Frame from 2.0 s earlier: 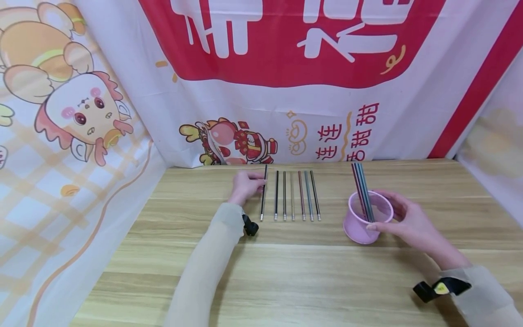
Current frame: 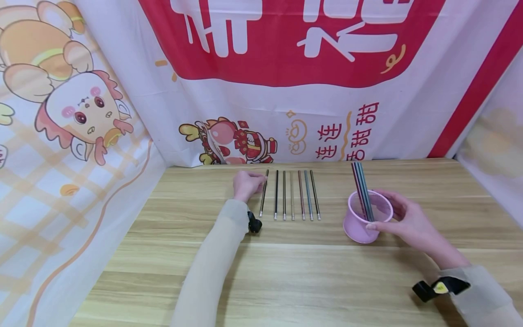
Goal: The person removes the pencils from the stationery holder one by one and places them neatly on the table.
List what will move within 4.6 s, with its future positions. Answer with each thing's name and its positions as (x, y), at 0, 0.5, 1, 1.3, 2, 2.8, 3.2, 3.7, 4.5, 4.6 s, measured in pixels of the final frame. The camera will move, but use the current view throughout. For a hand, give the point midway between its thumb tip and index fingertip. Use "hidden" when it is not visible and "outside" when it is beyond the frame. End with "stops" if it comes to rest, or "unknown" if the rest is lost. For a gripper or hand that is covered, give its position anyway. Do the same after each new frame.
red striped pencil: (360, 192) (360, 192) (360, 192) (360, 192) (360, 192) (360, 192) (358, 190) (355, 189) (349, 182) (348, 181)
left hand: (262, 177) (294, 168) (327, 175) (339, 182) (351, 184) (355, 182) (353, 181) (350, 178) (343, 168) (341, 167)

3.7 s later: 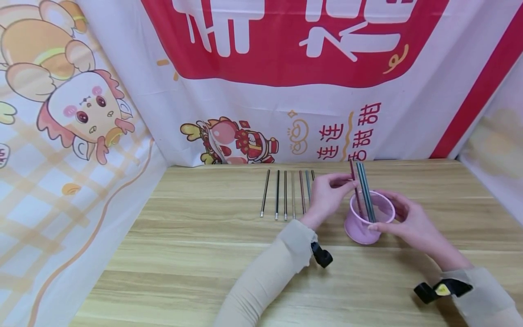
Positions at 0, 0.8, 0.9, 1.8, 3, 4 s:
red striped pencil: (356, 190) (351, 182) (350, 181) (328, 163) (285, 167) (256, 177)
left hand: (352, 178) (344, 168) (343, 167) (318, 147) (276, 150) (251, 161)

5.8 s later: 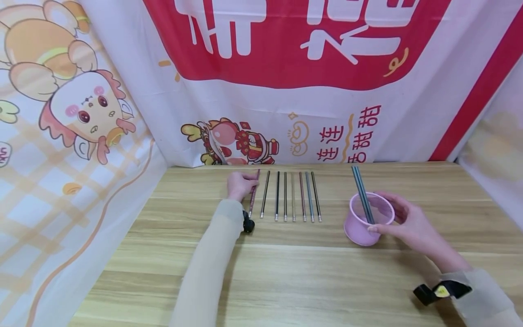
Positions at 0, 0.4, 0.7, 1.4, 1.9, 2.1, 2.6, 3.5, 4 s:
left hand: (254, 180) (254, 180) (254, 180) (260, 166) (296, 170) (314, 177) (347, 190) (355, 188) (355, 187)

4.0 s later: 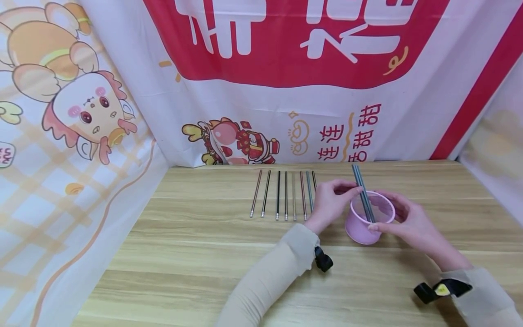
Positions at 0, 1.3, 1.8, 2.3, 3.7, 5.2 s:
teal striped pencil: (362, 193) (352, 185) (343, 174) (317, 160) (240, 176) (246, 191)
left hand: (355, 186) (344, 176) (334, 164) (307, 150) (239, 163) (247, 180)

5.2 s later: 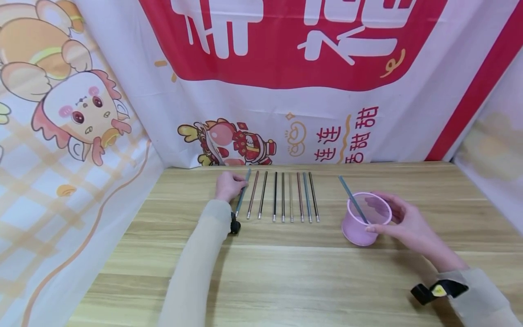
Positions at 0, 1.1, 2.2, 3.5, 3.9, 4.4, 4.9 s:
left hand: (244, 182) (256, 163) (311, 178) (347, 197) (349, 197) (347, 193) (347, 185)

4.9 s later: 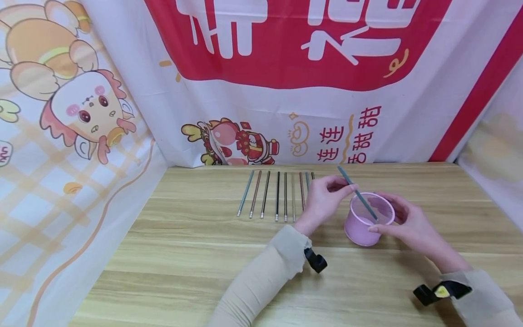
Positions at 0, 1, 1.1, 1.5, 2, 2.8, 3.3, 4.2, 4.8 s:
teal striped pencil: (357, 192) (329, 167) (326, 167) (307, 169) (285, 168) (255, 169) (245, 175) (230, 179) (229, 186)
left hand: (350, 185) (319, 158) (315, 158) (298, 159) (278, 157) (248, 155) (238, 159) (227, 162) (229, 171)

